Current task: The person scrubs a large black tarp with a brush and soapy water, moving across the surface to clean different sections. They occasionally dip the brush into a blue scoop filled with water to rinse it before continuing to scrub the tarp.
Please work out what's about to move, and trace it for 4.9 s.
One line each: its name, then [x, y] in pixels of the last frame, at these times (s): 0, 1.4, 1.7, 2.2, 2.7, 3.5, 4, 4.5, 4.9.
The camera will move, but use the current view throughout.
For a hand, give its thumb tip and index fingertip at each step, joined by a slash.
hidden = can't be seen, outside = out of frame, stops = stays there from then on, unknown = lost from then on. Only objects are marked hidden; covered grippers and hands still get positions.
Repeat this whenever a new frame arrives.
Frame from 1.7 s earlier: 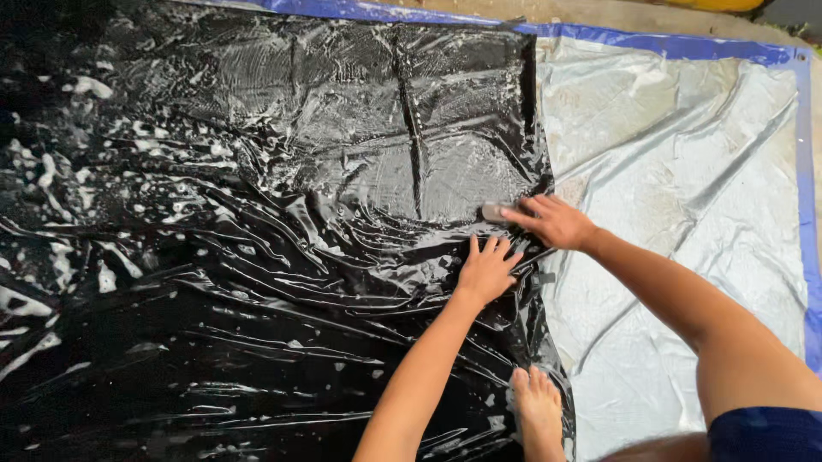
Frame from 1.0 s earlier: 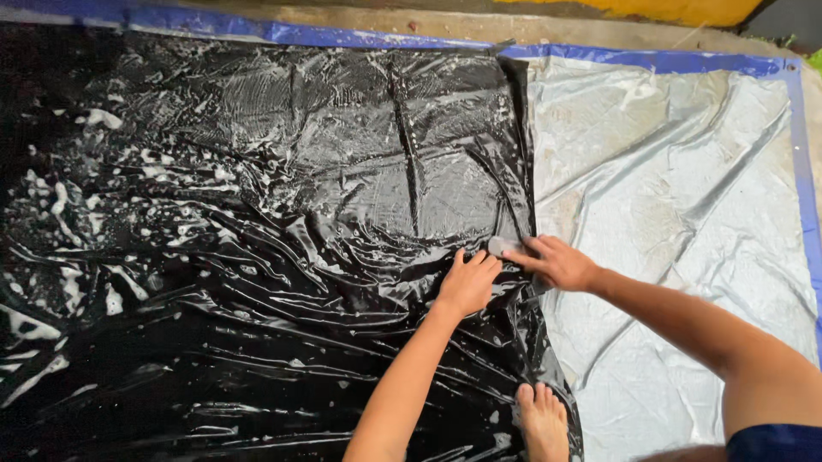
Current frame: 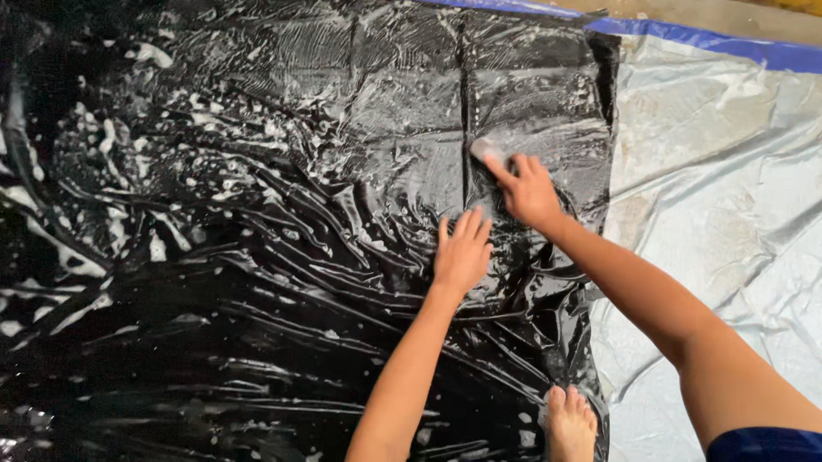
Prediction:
brown scrub brush: [491, 157] [394, 251] [482, 197] [537, 207] [581, 237] [622, 88] [567, 102] [580, 103] [580, 103]
large black tarp: [306, 231] [306, 231] [306, 231] [306, 231] [306, 231] [306, 231] [306, 231] [374, 150] [375, 154]
left hand: [495, 247]/[492, 224] [399, 305]/[361, 264] [438, 285]/[415, 256] [500, 289]/[493, 258] [573, 291]/[564, 254] [551, 261]/[545, 202] [550, 203]/[530, 141] [541, 206]/[527, 144] [550, 202]/[530, 138]
right hand: [495, 188]/[478, 162] [420, 265]/[384, 258] [489, 218]/[465, 201] [549, 230]/[526, 206] [591, 258]/[566, 241] [613, 115]/[620, 79] [564, 133]/[561, 103] [610, 63]/[614, 49] [582, 75]/[593, 69]

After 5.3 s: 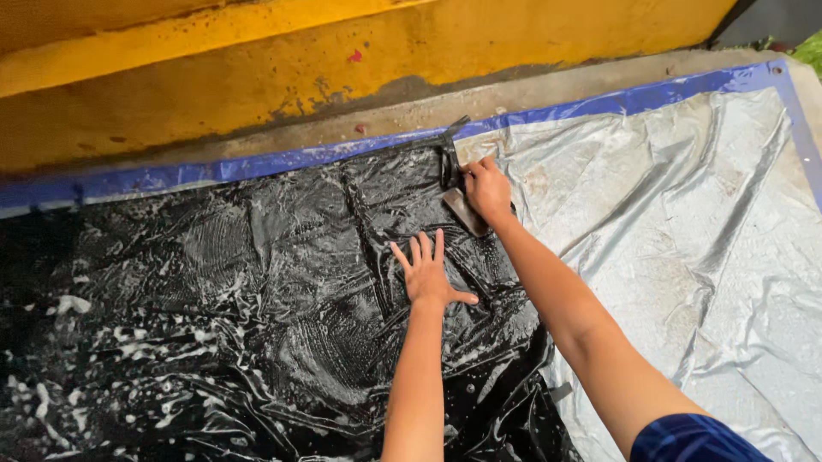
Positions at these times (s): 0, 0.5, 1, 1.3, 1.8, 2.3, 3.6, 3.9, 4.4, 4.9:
brown scrub brush: [465, 212] [465, 212] [465, 212] [465, 212] [461, 210] [505, 135] [451, 135] [470, 145] [462, 197] [503, 197]
left hand: [480, 306]/[443, 235] [480, 309]/[444, 233] [479, 303]/[443, 235] [479, 298]/[442, 234] [471, 275]/[444, 235] [475, 283]/[435, 221] [461, 274]/[429, 202] [462, 275]/[430, 203] [466, 275]/[432, 204] [493, 325]/[465, 283]
right hand: [464, 177]/[460, 173] [445, 186]/[454, 170] [492, 141]/[497, 128] [448, 184]/[456, 164] [469, 222]/[458, 201] [497, 152]/[503, 124] [453, 155]/[446, 129] [478, 167]/[464, 144] [469, 213]/[451, 195] [505, 219]/[497, 192]

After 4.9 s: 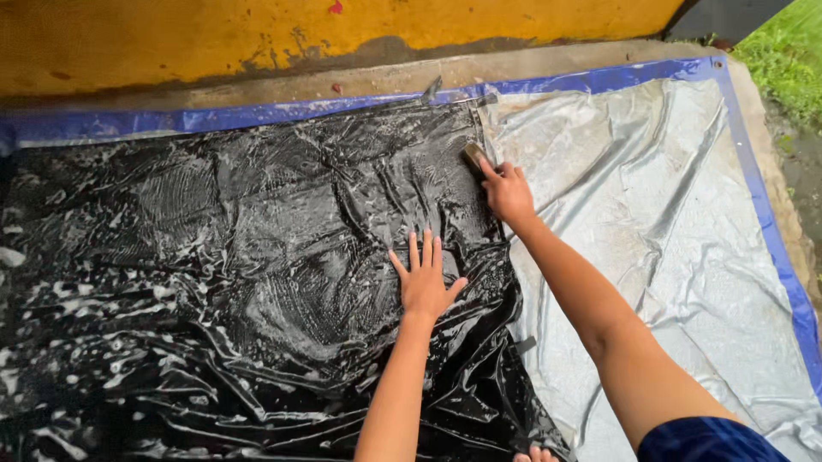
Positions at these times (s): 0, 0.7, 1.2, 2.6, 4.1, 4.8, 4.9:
brown scrub brush: [478, 160] [458, 295] [495, 268] [344, 320] [263, 402] [248, 322] [221, 386]
left hand: [466, 285]/[439, 246] [470, 369]/[442, 306] [468, 378]/[436, 319] [381, 427]/[380, 425] outside outside/[253, 455] outside/[246, 446]
right hand: [479, 184]/[472, 156] [471, 316]/[447, 302] [490, 297]/[487, 260] [363, 345]/[332, 322] [287, 425]/[251, 414] [267, 342]/[246, 317] [255, 383]/[224, 368]

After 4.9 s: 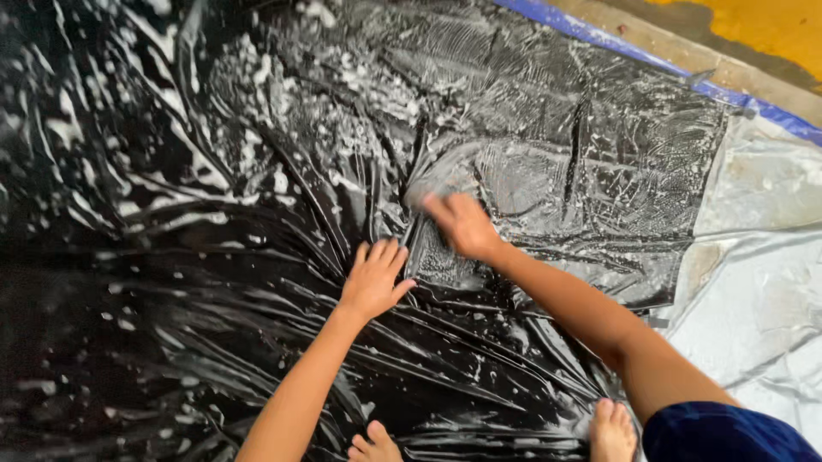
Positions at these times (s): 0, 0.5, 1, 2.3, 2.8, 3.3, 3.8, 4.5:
brown scrub brush: [426, 200] [408, 220] [414, 177] [370, 226] [387, 238] [415, 262] [402, 207] [360, 136]
left hand: [415, 290]/[406, 257] [421, 301]/[403, 259] [403, 274]/[364, 232] [398, 278]/[371, 248] [399, 275]/[370, 249] [396, 279]/[368, 245] [395, 281]/[372, 238] [348, 260]/[320, 228]
right hand: [446, 215]/[437, 188] [422, 234]/[396, 217] [419, 193]/[406, 174] [389, 247]/[368, 230] [404, 260]/[383, 242] [433, 265]/[399, 263] [421, 216]/[396, 204] [362, 164]/[343, 141]

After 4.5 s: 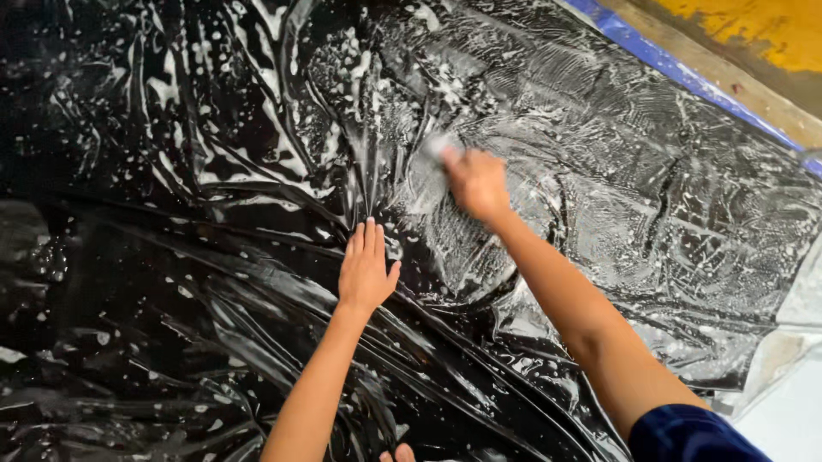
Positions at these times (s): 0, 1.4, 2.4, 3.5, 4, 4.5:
brown scrub brush: [444, 151] [432, 234] [446, 235] [386, 187] stops
large black tarp: [385, 241] [385, 241] [385, 241] [317, 217] [287, 254] [262, 258]
left hand: [401, 272]/[380, 234] [390, 268]/[384, 240] [382, 283]/[385, 241] [350, 262]/[358, 255] [312, 274]/[322, 265] [285, 292]/[299, 277]
right hand: [439, 179]/[426, 153] [446, 258]/[434, 237] [457, 262]/[441, 230] [393, 210]/[380, 183] [325, 274]/[335, 275] [302, 290]/[309, 287]

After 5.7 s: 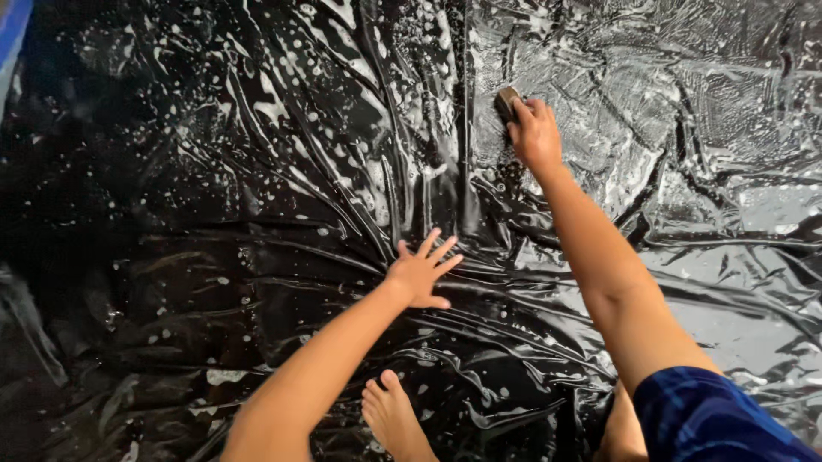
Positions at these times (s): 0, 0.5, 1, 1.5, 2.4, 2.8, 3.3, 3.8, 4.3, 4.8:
brown scrub brush: [511, 107] [520, 115] [493, 101] [436, 117] [459, 73] [433, 70] [399, 104] [384, 184] [355, 194] [351, 230]
left hand: [451, 315]/[459, 266] [432, 255]/[430, 226] [414, 276]/[418, 244] [418, 286]/[425, 251] [406, 243]/[404, 207] [407, 255]/[405, 209] [423, 259]/[420, 210] [425, 272]/[435, 240] [367, 248]/[358, 232] [340, 267]/[344, 266]
right hand: [502, 126]/[507, 92] [506, 125]/[504, 104] [493, 115]/[487, 101] [429, 159]/[436, 148] [459, 88]/[460, 86] [433, 95]/[436, 77] [404, 121]/[398, 110] [401, 189]/[391, 175] [366, 208]/[360, 203] [369, 243]/[359, 239]

